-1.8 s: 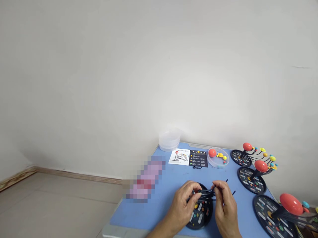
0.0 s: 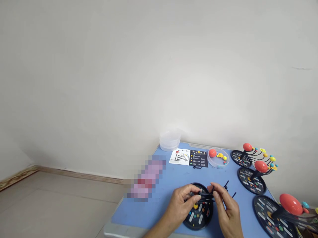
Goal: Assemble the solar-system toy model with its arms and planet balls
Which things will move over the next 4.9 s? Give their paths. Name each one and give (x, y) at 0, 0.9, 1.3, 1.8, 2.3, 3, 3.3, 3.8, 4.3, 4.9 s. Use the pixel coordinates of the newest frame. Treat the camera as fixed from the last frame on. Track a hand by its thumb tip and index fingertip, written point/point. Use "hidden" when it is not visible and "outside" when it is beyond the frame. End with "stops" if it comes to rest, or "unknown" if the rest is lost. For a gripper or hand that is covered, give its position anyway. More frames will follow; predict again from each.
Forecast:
short black curved arm: (197, 168) (197, 168) (197, 168) (197, 168) (198, 168) (207, 183) (205, 182) (206, 186) (205, 186) (203, 189)
left hand: (201, 196)/(201, 196) (201, 195)/(201, 195) (199, 195)/(200, 195) (197, 191)/(200, 187) (195, 169)/(198, 166) (203, 190)/(204, 190) (200, 188)/(203, 190) (198, 192)/(202, 194) stops
right hand: (214, 194)/(210, 186) (214, 193)/(210, 196) (213, 191)/(213, 183) (217, 201)/(214, 194) (217, 202)/(214, 196) (219, 202)/(213, 198) (219, 202)/(213, 198) (218, 203)/(213, 200) (218, 203)/(213, 200) (210, 204)/(204, 192)

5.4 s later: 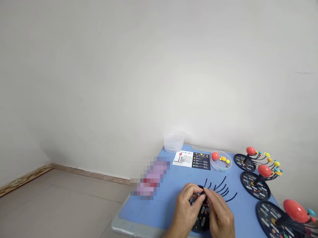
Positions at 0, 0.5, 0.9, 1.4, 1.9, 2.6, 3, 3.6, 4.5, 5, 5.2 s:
black round model base with curved arms: (201, 211) (202, 211) (201, 211) (201, 211) (199, 209) (200, 210) (200, 209) (203, 209) (200, 206) (197, 199) (195, 196)
short black curved arm: (204, 186) (205, 187) (206, 187) (206, 188) hidden hidden (205, 187) (206, 186) (207, 185) (203, 177) (201, 175)
left hand: (201, 194)/(203, 196) (200, 195)/(203, 196) (201, 196)/(202, 198) (203, 195)/(203, 195) (202, 198)/(203, 199) (203, 195)/(202, 201) (204, 200)/(204, 194) (206, 195)/(209, 194) (207, 194)/(205, 191) (202, 188)/(204, 189) (200, 184)/(202, 186)
right hand: (211, 204)/(204, 190) (213, 205)/(205, 190) (212, 206)/(205, 190) (211, 202)/(204, 188) (208, 191)/(201, 196) (202, 191)/(204, 201) (218, 183)/(211, 176) (216, 191)/(209, 184) (237, 208)/(236, 197) (224, 191)/(223, 183) (222, 189)/(220, 183)

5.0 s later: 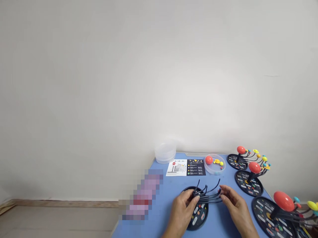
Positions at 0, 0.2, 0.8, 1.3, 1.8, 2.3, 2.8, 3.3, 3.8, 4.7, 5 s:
black round model base with curved arms: (194, 209) (192, 206) (188, 200) (189, 199) (189, 198) (189, 199) (189, 200) (190, 200) (190, 202) stops
short black curved arm: (198, 185) (196, 183) (191, 179) (191, 179) (191, 179) (192, 180) (192, 180) (191, 181) (191, 182) stops
left hand: (198, 196)/(200, 197) (196, 193)/(198, 194) (192, 189)/(193, 187) (192, 191)/(193, 185) (194, 189)/(195, 188) (193, 190)/(194, 186) (194, 191)/(194, 190) (191, 195)/(194, 187) (193, 193)/(193, 191) (188, 196)/(193, 188) (186, 190)/(191, 186)
right hand: (220, 195)/(219, 187) (218, 194)/(216, 187) (214, 188)/(213, 186) (214, 189)/(212, 188) (212, 188)/(210, 177) (209, 188)/(208, 186) (210, 189)/(208, 185) (210, 191)/(208, 184) (212, 194)/(209, 185) (214, 195)/(212, 190) (212, 194)/(211, 191)

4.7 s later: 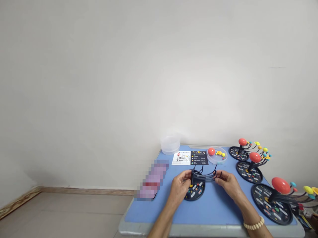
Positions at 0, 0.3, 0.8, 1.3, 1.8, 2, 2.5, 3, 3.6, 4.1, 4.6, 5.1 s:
right hand: (215, 180)/(213, 177) (214, 179)/(213, 177) (214, 178)/(213, 179) (213, 179)/(212, 179) (214, 175)/(212, 173) (215, 173)/(213, 172) (215, 173)/(213, 169) (224, 150)/(220, 149) (219, 156)/(222, 155) (220, 157)/(222, 156) (220, 151)/(217, 152) (217, 153)/(216, 154)

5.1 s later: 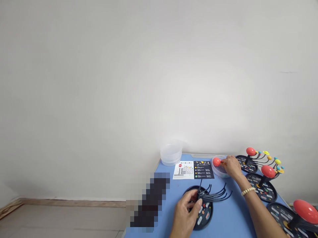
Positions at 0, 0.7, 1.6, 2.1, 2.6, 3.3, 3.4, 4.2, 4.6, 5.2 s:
large red sun ball: (217, 162) (217, 162) (217, 162) (217, 162) (216, 162) (210, 169) (210, 170) (201, 188) (200, 188) (200, 183)
small yellow planet ball: hidden hidden (208, 173) (224, 164) hidden hidden hidden hidden hidden hidden
left hand: (202, 199)/(202, 193) (202, 199)/(201, 191) (204, 191)/(203, 183) (201, 193)/(201, 187) (200, 194)/(201, 191) (199, 194)/(200, 195) (199, 195)/(200, 196) (201, 193)/(201, 196) (201, 194)/(201, 197) (200, 196)/(201, 197)
right hand: (223, 164)/(222, 165) (222, 160)/(219, 158) (208, 174)/(206, 173) (228, 167)/(224, 168) (217, 166)/(211, 159) (216, 168)/(206, 161) (216, 171)/(207, 161) (203, 195)/(192, 184) (202, 193)/(191, 188) (202, 185)/(195, 174)

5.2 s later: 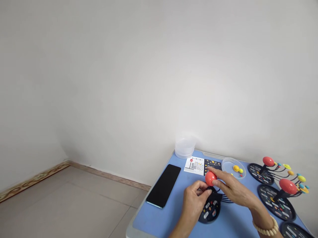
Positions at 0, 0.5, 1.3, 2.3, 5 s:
large red sun ball: (211, 178) (210, 179) (211, 182) (215, 183) hidden
right hand: (213, 180)/(206, 169) (213, 181)/(206, 170) (212, 188)/(205, 174) (214, 187)/(206, 187) (232, 167)/(233, 167)

